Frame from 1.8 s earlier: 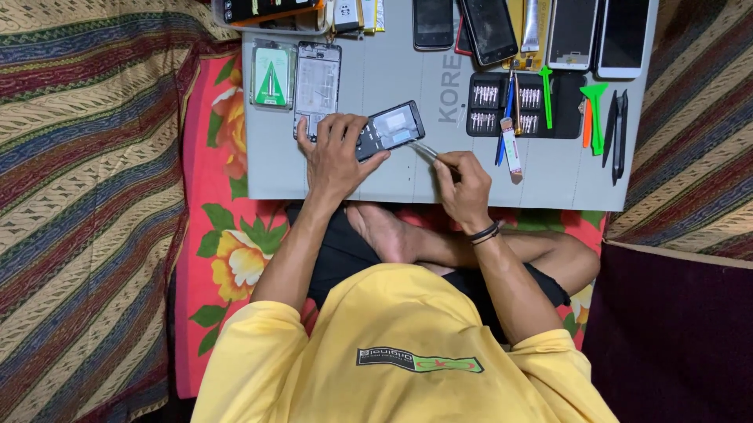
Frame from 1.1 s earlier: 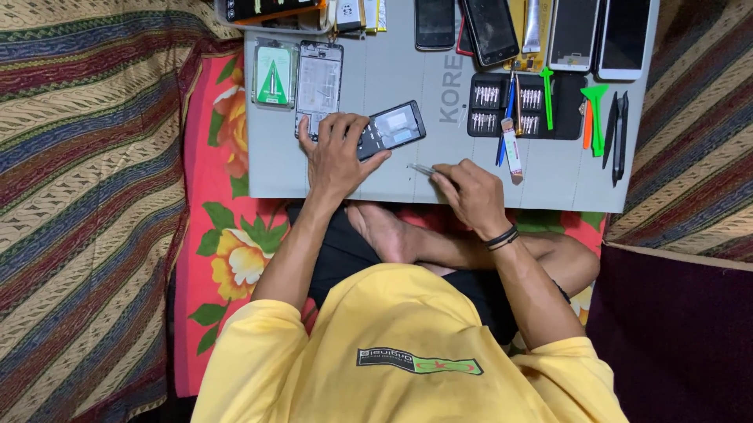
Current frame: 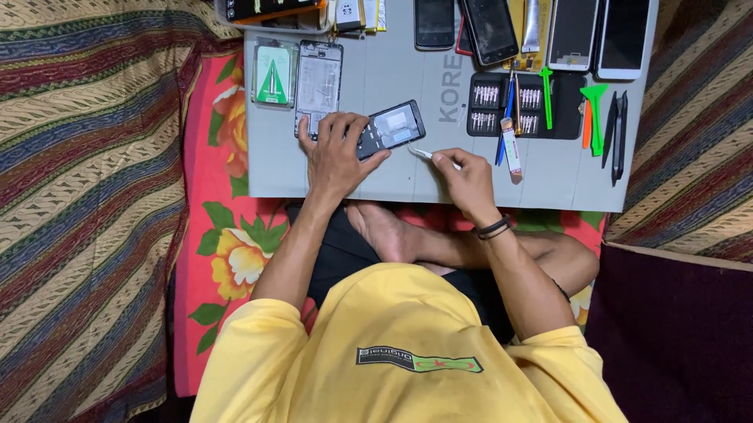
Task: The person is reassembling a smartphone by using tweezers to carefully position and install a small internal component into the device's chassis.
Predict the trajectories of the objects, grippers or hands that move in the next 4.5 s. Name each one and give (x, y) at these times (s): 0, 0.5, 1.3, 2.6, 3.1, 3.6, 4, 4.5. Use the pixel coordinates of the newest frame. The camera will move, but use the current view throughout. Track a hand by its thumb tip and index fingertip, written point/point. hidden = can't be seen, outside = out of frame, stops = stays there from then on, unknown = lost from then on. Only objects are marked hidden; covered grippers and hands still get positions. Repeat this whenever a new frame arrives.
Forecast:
left hand: (390, 149)/(368, 119) (390, 150)/(368, 120) (391, 150)/(368, 121) (390, 150)/(369, 120) (391, 149)/(369, 120) (392, 150)/(370, 120) (391, 150)/(369, 120) (401, 168)/(400, 145)

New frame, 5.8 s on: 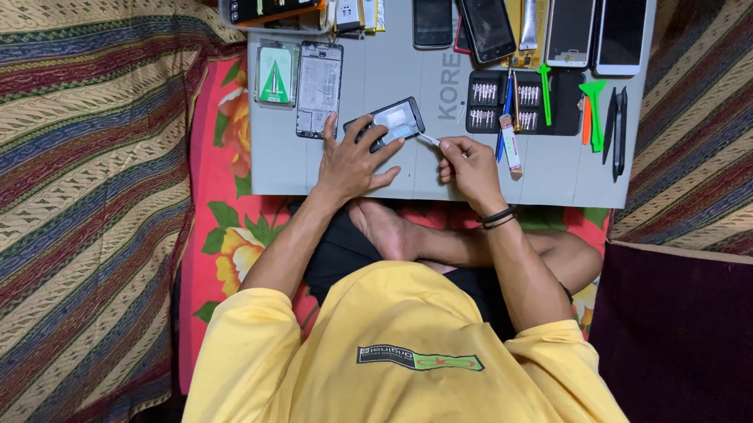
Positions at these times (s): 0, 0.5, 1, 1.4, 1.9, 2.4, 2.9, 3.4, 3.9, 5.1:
left hand: (400, 163)/(400, 142) (399, 163)/(398, 139) (399, 162)/(400, 140) (399, 164)/(401, 139) (398, 165)/(401, 135) (386, 148)/(385, 118) (385, 149)/(383, 117) (385, 146)/(382, 117) (386, 148)/(381, 120) (389, 151)/(383, 127)
right hand: (446, 145)/(439, 144) (448, 145)/(440, 143) (446, 145)/(439, 143) (444, 147)/(438, 144) (443, 147)/(437, 145) (451, 141)/(451, 128) (416, 209)/(423, 203) (425, 220)/(435, 229) (399, 201)/(406, 204) (458, 243)/(458, 237)

